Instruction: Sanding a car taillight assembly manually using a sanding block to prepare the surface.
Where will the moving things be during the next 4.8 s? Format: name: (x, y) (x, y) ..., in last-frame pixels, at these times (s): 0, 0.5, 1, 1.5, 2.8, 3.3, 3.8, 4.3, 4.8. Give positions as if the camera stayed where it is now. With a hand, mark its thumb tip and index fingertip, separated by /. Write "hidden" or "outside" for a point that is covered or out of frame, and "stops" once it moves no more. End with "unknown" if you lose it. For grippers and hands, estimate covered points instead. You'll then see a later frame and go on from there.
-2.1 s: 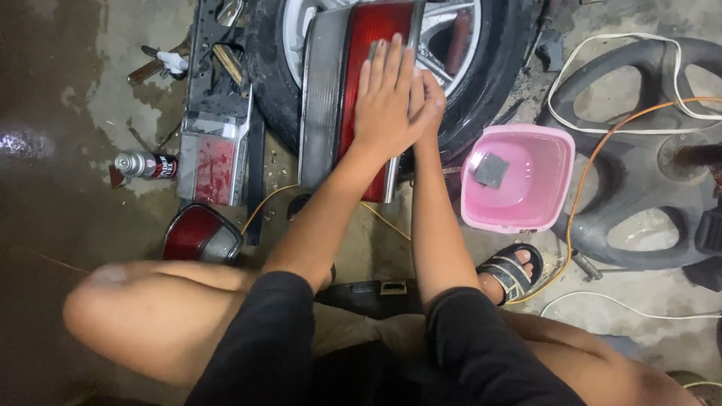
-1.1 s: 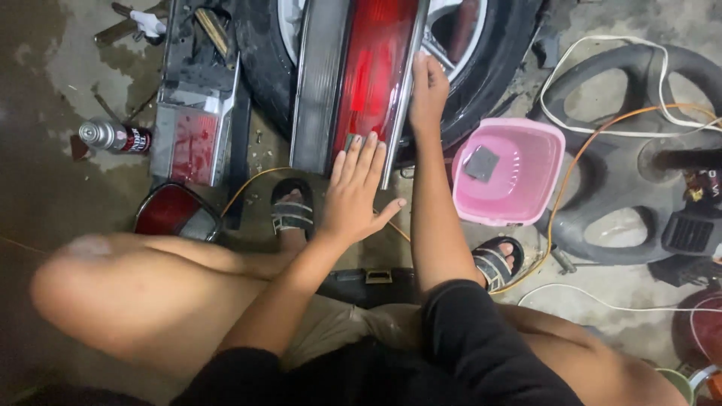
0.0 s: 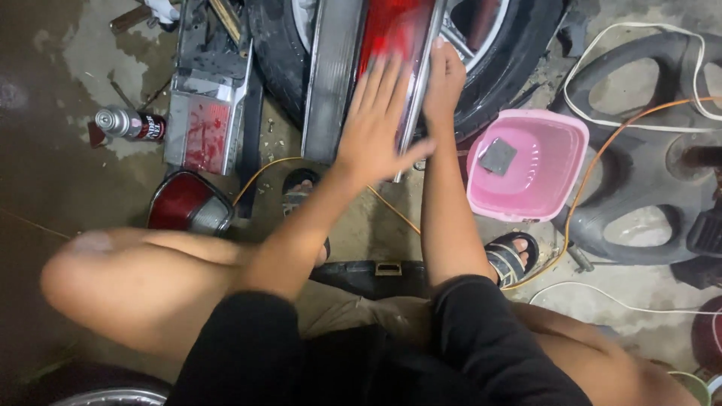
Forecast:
small grey sanding pad: (381, 72) (386, 23) (378, 83) (386, 114) (394, 86) (367, 134) (393, 27) (370, 133) (378, 78)
left hand: (433, 138)/(408, 63) (439, 94)/(411, 20) (430, 144)/(402, 79) (435, 172)/(411, 108) (441, 141)/(421, 76) (416, 191)/(393, 127) (434, 89)/(433, 26) (411, 183)/(401, 126) (427, 141)/(402, 68)
right hand: (441, 42)/(427, 48) (448, 37)/(438, 50) (445, 40)/(433, 52) (444, 40)/(430, 54) (448, 33)/(436, 60) (445, 39)/(430, 48) (444, 41)/(432, 47) (442, 42)/(428, 53) (443, 42)/(429, 54)

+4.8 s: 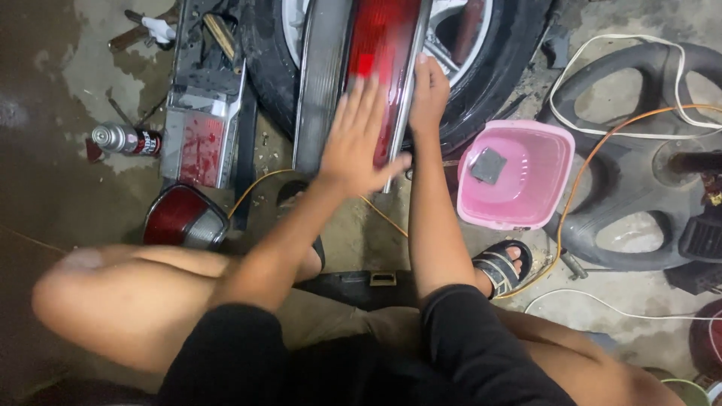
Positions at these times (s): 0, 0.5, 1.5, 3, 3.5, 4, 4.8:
small grey sanding pad: (360, 94) (378, 17) (364, 95) (367, 143) (376, 146) (377, 155) (374, 94)
left hand: (410, 153)/(382, 84) (430, 89)/(403, 20) (421, 152)/(388, 89) (418, 199)/(387, 137) (430, 203)/(398, 139) (430, 210)/(400, 147) (433, 155)/(396, 95)

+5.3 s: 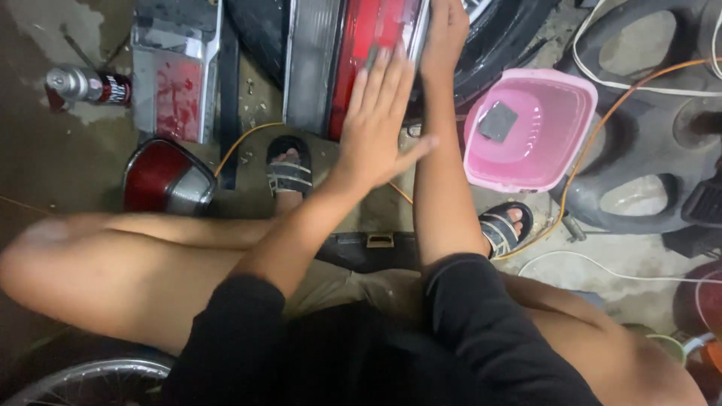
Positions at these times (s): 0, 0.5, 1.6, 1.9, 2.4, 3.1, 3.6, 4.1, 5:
small grey sanding pad: (381, 65) (374, 107) (378, 19) (377, 73) (380, 49) (378, 18) (374, 61) stops
left hand: (439, 139)/(408, 67) (430, 166)/(401, 95) (432, 96)/(403, 23) (427, 133)/(403, 61) (435, 112)/(411, 38) (435, 91)/(407, 9) (428, 115)/(403, 44) (423, 124)/(398, 51) (426, 125)/(402, 53)
right hand: outside/(429, 8) outside/(426, 7) outside outside outside outside outside stops

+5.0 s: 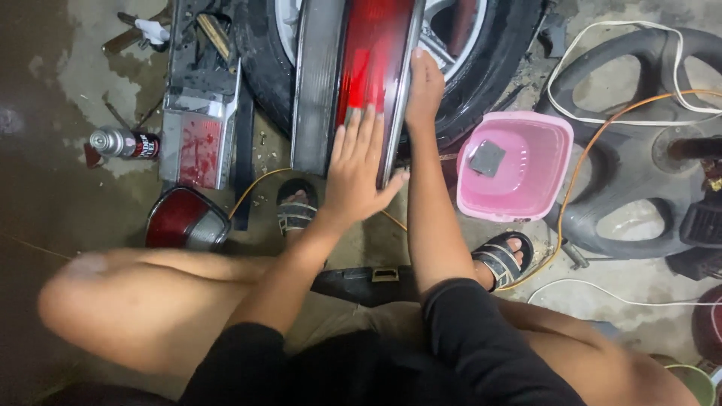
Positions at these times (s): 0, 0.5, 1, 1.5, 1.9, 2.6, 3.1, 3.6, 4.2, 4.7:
small grey sanding pad: (359, 123) (356, 120) (352, 117) (351, 109) (369, 119) (357, 93) (356, 113) (354, 131) (359, 136) (351, 106)
left hand: (408, 169)/(380, 111) (408, 169)/(380, 110) (404, 167)/(374, 105) (407, 160)/(375, 98) (417, 168)/(389, 104) (409, 147)/(381, 80) (405, 172)/(379, 104) (407, 186)/(380, 121) (398, 191)/(384, 133) (361, 117)/(342, 80)
right hand: (420, 55)/(406, 59) (420, 54)/(409, 63) (418, 45)/(412, 43) (420, 40)/(409, 49) (419, 41)/(409, 60) (426, 42)/(417, 40) (425, 42)/(411, 52) (423, 42)/(410, 45) (424, 37)/(412, 54) (425, 27)/(417, 57)

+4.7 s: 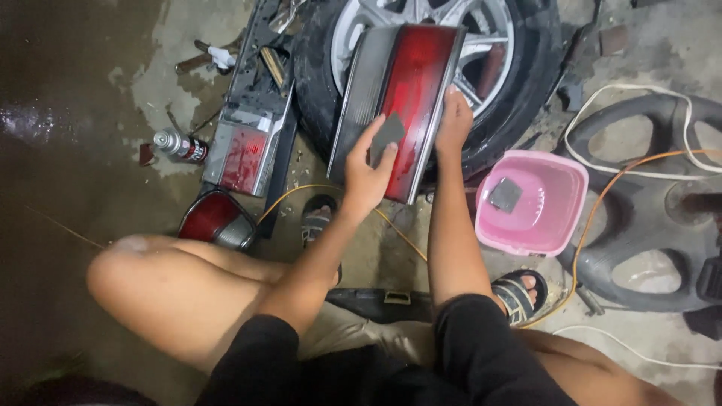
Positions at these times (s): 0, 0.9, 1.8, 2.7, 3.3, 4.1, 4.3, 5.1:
small grey sanding pad: (386, 139) (408, 110) (397, 119) (398, 122) (392, 138) (409, 99) (432, 43) (434, 77)
left hand: (393, 148)/(382, 117) (451, 159)/(429, 106) (444, 172)/(416, 110) (445, 184)/(417, 117) (437, 197)/(411, 132) (444, 155)/(430, 95) (482, 87)/(453, 38) (464, 136)/(454, 82)
right hand: (453, 86)/(444, 109) (449, 95)/(441, 117) (450, 94)/(441, 118) (451, 98)/(440, 117) (448, 104)/(437, 105) (448, 106)/(439, 118) (451, 114)/(442, 112) (454, 113)/(446, 112)

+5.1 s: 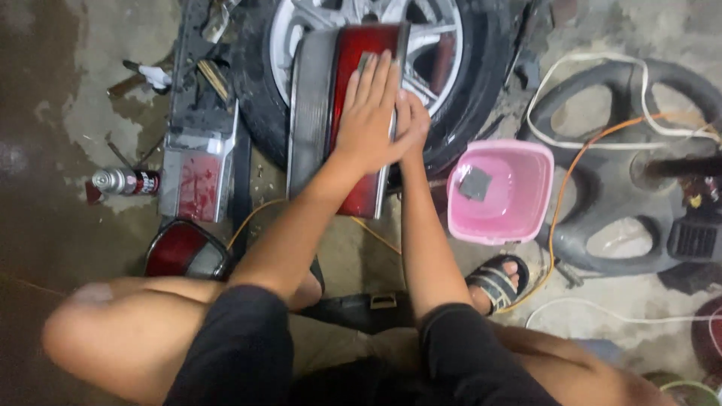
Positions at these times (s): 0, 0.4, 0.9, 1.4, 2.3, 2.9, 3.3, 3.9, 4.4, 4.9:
small grey sanding pad: (372, 68) (376, 45) (359, 86) (358, 101) (352, 73) (355, 113) (362, 80) (365, 54) (354, 54) (350, 137)
left hand: (414, 125)/(394, 70) (419, 98)/(397, 46) (405, 134)/(379, 79) (408, 150)/(384, 94) (409, 131)/(377, 68) (408, 166)/(377, 104) (408, 126)/(384, 72) (412, 110)/(387, 52) (403, 111)/(374, 47) (402, 189)/(370, 129)
right hand: (403, 99)/(395, 98) (401, 99)/(395, 105) (400, 100)/(392, 106) (402, 91)/(394, 112) (404, 92)/(394, 109) (405, 88)/(397, 96) (406, 89)/(397, 94) (406, 92)/(401, 88) (403, 81)/(396, 92) (408, 80)/(398, 86)

